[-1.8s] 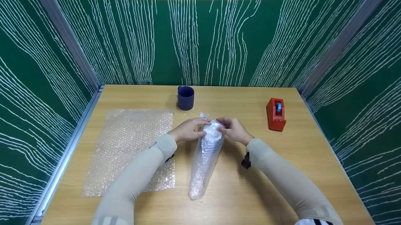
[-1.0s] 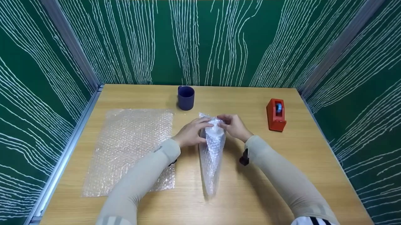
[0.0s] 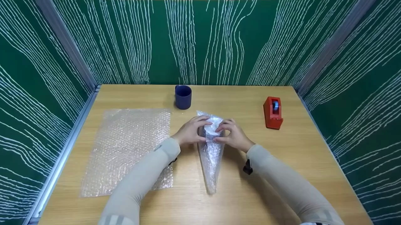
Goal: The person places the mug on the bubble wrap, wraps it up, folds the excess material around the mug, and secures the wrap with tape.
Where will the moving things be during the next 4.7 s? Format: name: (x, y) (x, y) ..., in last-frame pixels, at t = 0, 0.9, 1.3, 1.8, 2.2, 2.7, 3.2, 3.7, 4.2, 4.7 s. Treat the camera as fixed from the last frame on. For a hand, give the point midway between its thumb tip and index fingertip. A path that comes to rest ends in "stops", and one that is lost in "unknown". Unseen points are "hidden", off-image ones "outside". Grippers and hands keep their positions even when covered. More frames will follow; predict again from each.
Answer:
right hand: (222, 136) (227, 141) (227, 155) (222, 165) (221, 164) (223, 160) (225, 149) (227, 136) (227, 132) (226, 129)

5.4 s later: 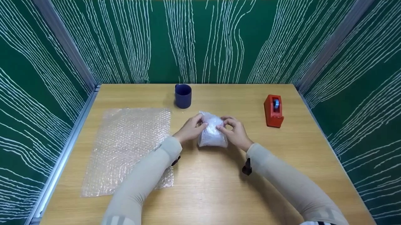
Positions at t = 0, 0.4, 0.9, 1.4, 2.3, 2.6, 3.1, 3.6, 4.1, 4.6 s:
left hand: (214, 123) (217, 118) (219, 120) (223, 127) stops
right hand: (227, 126) (228, 126) (225, 124) (225, 126) (245, 121) (256, 117) (275, 111) (285, 111) stops

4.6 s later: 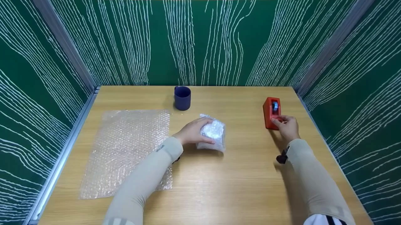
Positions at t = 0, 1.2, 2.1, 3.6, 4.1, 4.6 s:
right hand: (283, 116) (286, 113) (289, 121) (290, 128) (290, 125) (289, 123)

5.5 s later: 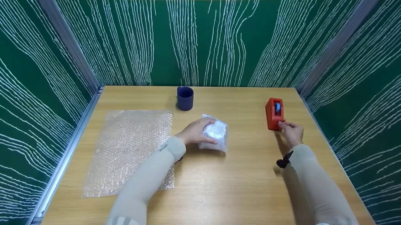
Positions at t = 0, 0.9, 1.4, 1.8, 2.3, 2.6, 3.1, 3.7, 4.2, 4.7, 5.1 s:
strip of clear tape: (279, 122) (279, 123) (280, 125) (276, 123) (265, 118) (257, 117) (243, 119) (230, 123) (219, 127) (218, 127) hidden
right hand: (288, 121) (287, 122) (288, 124) (283, 122) (271, 116) (264, 115) (250, 116) (238, 120) (227, 124) (226, 125) (231, 124)

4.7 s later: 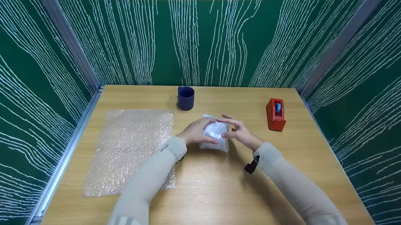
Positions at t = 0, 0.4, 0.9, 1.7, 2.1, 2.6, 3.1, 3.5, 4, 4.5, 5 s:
mug wrapped in bubble wrap: (216, 134) (215, 133) (216, 134) (215, 134) (216, 134) (215, 134) (216, 134) (218, 127) (223, 116) (230, 108) (235, 102)
left hand: (226, 130) (226, 130) (226, 134) (226, 133) (225, 136) (221, 135) (224, 134) (221, 129) (205, 130) (189, 131) (179, 134)
right hand: (227, 125) (231, 124) (235, 126) (228, 129) (227, 133) (225, 134) (226, 134) (229, 127) (236, 116) (242, 108) (247, 102)

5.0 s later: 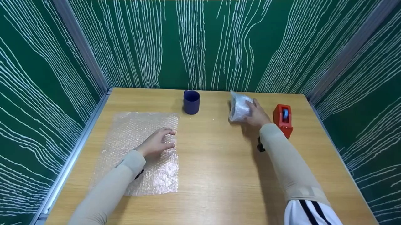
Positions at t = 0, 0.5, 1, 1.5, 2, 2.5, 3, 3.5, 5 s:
flat bubble wrap sheet: (138, 151) (138, 151) (138, 151) (138, 151) (140, 153) (148, 154) (162, 156) (179, 158) (208, 161)
left hand: (183, 138) (172, 139) (161, 140) (150, 144) (148, 147) (156, 148) (169, 149) (185, 151) (196, 148)
right hand: (253, 108) (255, 104) (251, 105) (241, 115) (236, 125) (229, 133) (223, 142) (215, 151) (229, 160)

